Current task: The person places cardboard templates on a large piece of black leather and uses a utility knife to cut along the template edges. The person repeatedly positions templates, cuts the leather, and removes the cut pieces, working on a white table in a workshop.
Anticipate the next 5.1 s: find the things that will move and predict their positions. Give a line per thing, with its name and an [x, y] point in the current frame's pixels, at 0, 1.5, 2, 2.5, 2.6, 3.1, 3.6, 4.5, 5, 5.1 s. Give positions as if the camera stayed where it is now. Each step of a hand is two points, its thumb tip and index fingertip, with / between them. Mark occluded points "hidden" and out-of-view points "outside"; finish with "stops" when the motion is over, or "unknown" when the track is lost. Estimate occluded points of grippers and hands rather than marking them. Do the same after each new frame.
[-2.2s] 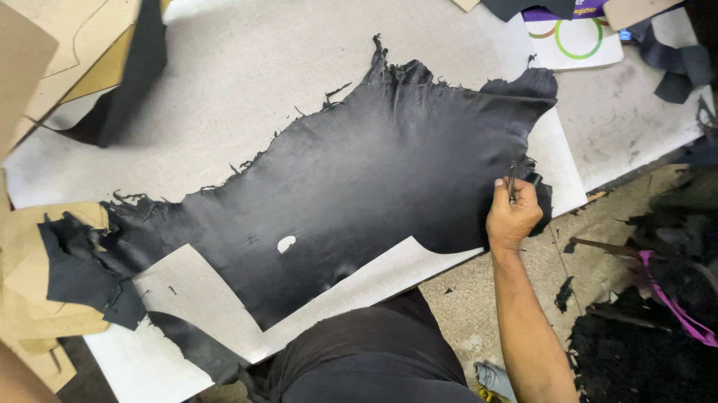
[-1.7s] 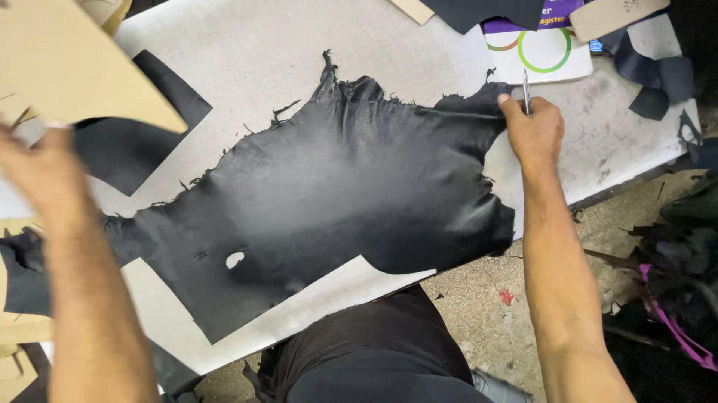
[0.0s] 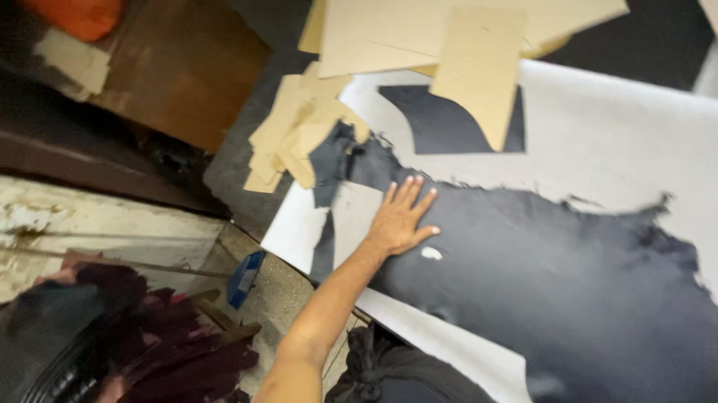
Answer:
metal utility knife: hidden [466, 296] outside outside outside outside outside outside outside outside
long cardboard template with neckline and hole: hidden [378, 0] [468, 241] [403, 236] [423, 255] [553, 308] [551, 302] [561, 305] [549, 300] [548, 299]
large ragged black leather hide: [538, 263] outside outside outside outside outside outside outside outside [715, 291]
left hand: [448, 237]/[444, 191] outside [353, 189]/[358, 174] [319, 193]/[324, 174] [334, 215]/[338, 195] [433, 223]/[436, 200] [433, 223]/[430, 202] [503, 260]/[520, 230] outside outside
right hand: [651, 292]/[658, 292] [473, 290]/[479, 292] outside outside outside outside outside outside outside outside

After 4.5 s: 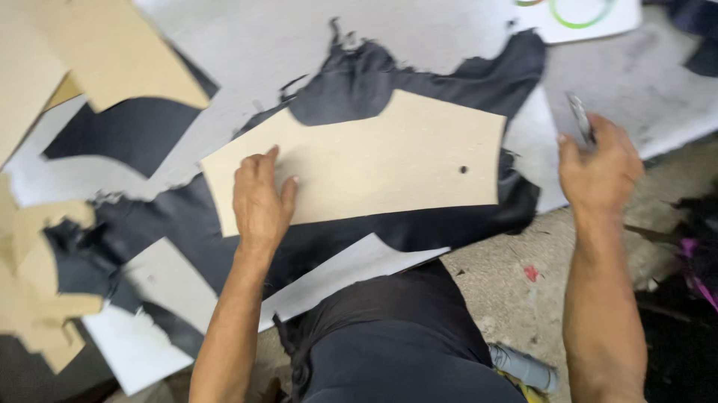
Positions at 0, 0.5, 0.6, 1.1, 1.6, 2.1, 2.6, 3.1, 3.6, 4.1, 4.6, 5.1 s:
metal utility knife: [581, 121] [583, 70] stops
long cardboard template with neckline and hole: [357, 168] [347, 173] [346, 174] [342, 173] [332, 164] [335, 163] [345, 170] [361, 171] [378, 159] [379, 168] [365, 165] [367, 160]
large ragged black leather hide: [348, 101] [354, 99] [352, 97] [347, 100] [344, 94] [351, 93] [348, 94] [360, 91] [359, 97] [359, 97] [279, 198] [269, 204]
left hand: [293, 182]/[274, 150] [485, 187]/[485, 134] [485, 189]/[484, 136] [484, 189]/[484, 135] [483, 183]/[484, 131] [482, 181]/[482, 129] [484, 180]/[481, 129] [496, 183]/[493, 129] [449, 171]/[450, 126] [329, 196]/[287, 158] [340, 201]/[307, 165] [341, 203]/[308, 160]
right hand: [566, 142]/[591, 122] [502, 177]/[517, 183] [517, 180]/[524, 190] [505, 145]/[529, 136] [502, 126]/[512, 139] [534, 146]/[558, 140] [549, 186]/[559, 203] [553, 183]/[560, 182] [482, 186]/[484, 165] [280, 157]/[261, 135] [245, 149]/[250, 141] [240, 166]/[242, 151]

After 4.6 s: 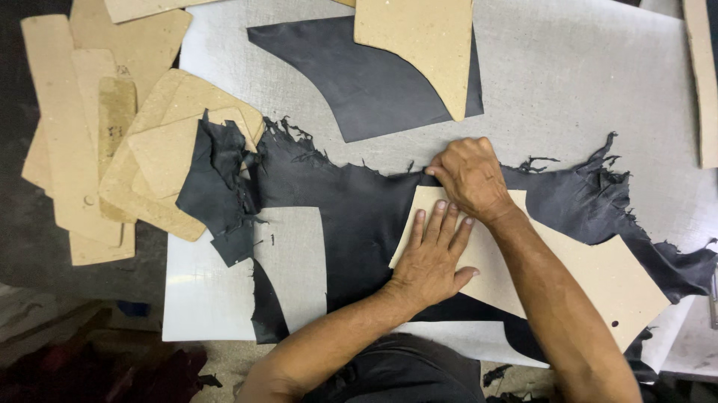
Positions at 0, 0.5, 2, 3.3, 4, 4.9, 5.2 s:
long cardboard template with neckline and hole: [538, 269] [549, 270] [511, 236] [514, 253] [487, 286] [480, 280] [556, 253]
large ragged black leather hide: [393, 213] [386, 215] [517, 314] stops
left hand: [477, 272]/[468, 220] [478, 275]/[473, 217] [357, 196]/[373, 177] [378, 241]/[383, 224] [374, 238]/[378, 221] [369, 237]/[376, 221] [380, 240]/[384, 223]
right hand: [426, 168]/[438, 166] [418, 183]/[429, 171] [570, 335]/[586, 329] [586, 350]/[596, 344] outside outside [690, 353]/[700, 351]

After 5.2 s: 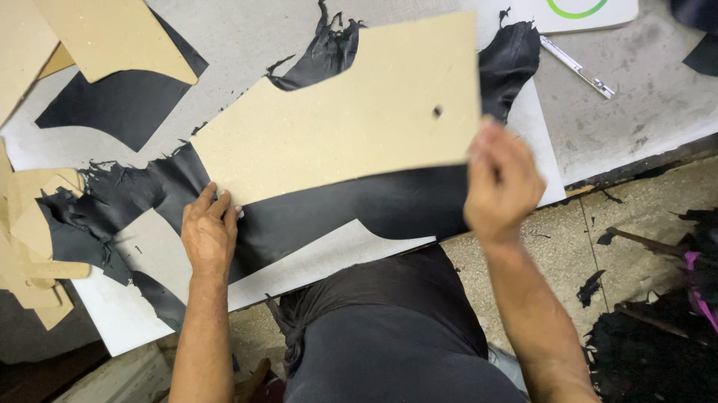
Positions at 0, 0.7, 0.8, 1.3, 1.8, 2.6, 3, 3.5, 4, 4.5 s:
metal utility knife: [577, 67] [577, 67] [577, 67] [577, 67] [577, 67] [577, 67] [577, 67] [577, 67] [563, 56] [556, 75]
long cardboard template with neckline and hole: [337, 129] [341, 114] [341, 114] [349, 129] [355, 142] [360, 140] [341, 147] [341, 146] [352, 145] [350, 150]
left hand: [234, 208]/[226, 192] [236, 208]/[230, 192] [235, 209]/[230, 192] [231, 210]/[230, 193] [224, 212]/[228, 195] [233, 208]/[227, 193] [233, 210]/[227, 196] [231, 210]/[225, 196] [339, 186]/[328, 162] [428, 182]/[411, 127]
right hand: [478, 138]/[480, 129] [412, 196]/[423, 166] [421, 199]/[433, 180] [483, 171]/[492, 152] [487, 193]/[492, 187] [490, 184]/[495, 178] [480, 186]/[485, 177] [476, 189]/[482, 182] [583, 74]/[583, 62] [562, 91]/[565, 71]

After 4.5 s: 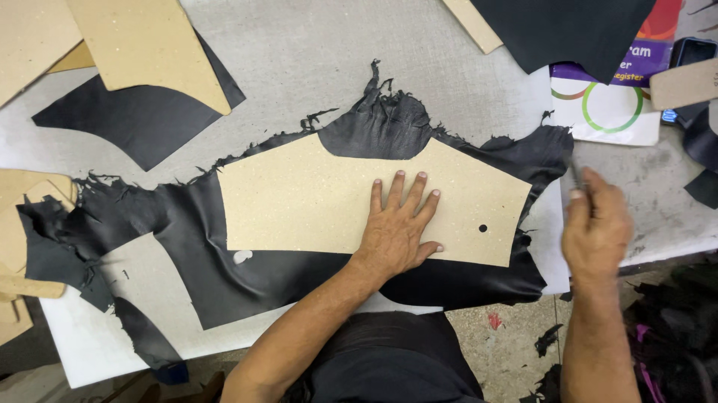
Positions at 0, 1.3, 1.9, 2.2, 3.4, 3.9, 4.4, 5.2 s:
metal utility knife: [579, 179] [555, 210] [516, 227] [508, 293] [275, 250] [392, 256] [534, 273] [608, 262]
left hand: [442, 252]/[435, 195] [462, 244]/[475, 178] [486, 252]/[508, 189] [491, 252]/[511, 190] [258, 199]/[309, 184] [376, 214]/[390, 200] [374, 227]/[421, 206] [371, 222]/[419, 203]
right hand: [580, 193]/[585, 175] [564, 227]/[562, 202] [506, 251]/[516, 231] [503, 313]/[512, 293] [306, 265]/[286, 246] [422, 275]/[400, 254] [550, 282]/[526, 263] [600, 275]/[606, 270]

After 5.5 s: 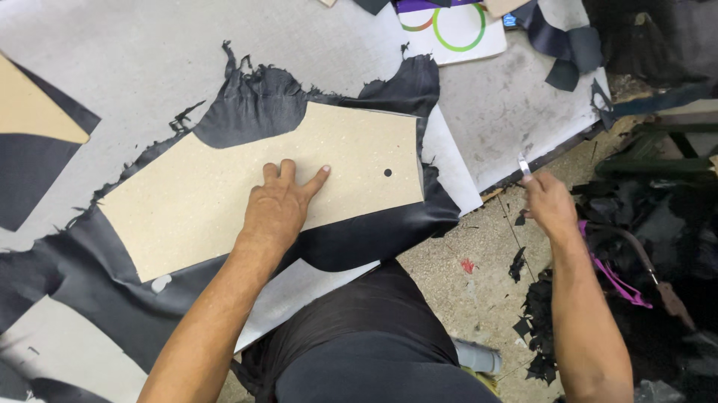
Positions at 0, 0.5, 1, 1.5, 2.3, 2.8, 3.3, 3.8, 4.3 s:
metal utility knife: [525, 169] [520, 169] [517, 163] [271, 229] [182, 166] [157, 214] [163, 245] [143, 186] [144, 172]
long cardboard template with neckline and hole: [267, 188] [264, 191] [264, 183] [264, 183] [264, 183] [269, 188] [271, 175] [266, 172] [265, 190]
left hand: [287, 203]/[327, 169] [290, 203]/[325, 168] [283, 279]/[280, 248] [265, 271]/[273, 251] [210, 222]/[191, 195] [269, 240]/[224, 216] [273, 244]/[233, 215] [263, 245]/[230, 219] [217, 247]/[189, 194]
right hand: [528, 176]/[527, 181] [515, 169]/[507, 185] [502, 166]/[514, 167] [266, 220]/[253, 213] [187, 156]/[177, 144] [166, 193]/[147, 204] [169, 224]/[155, 237] [151, 172]/[135, 191] [171, 166]/[143, 170]

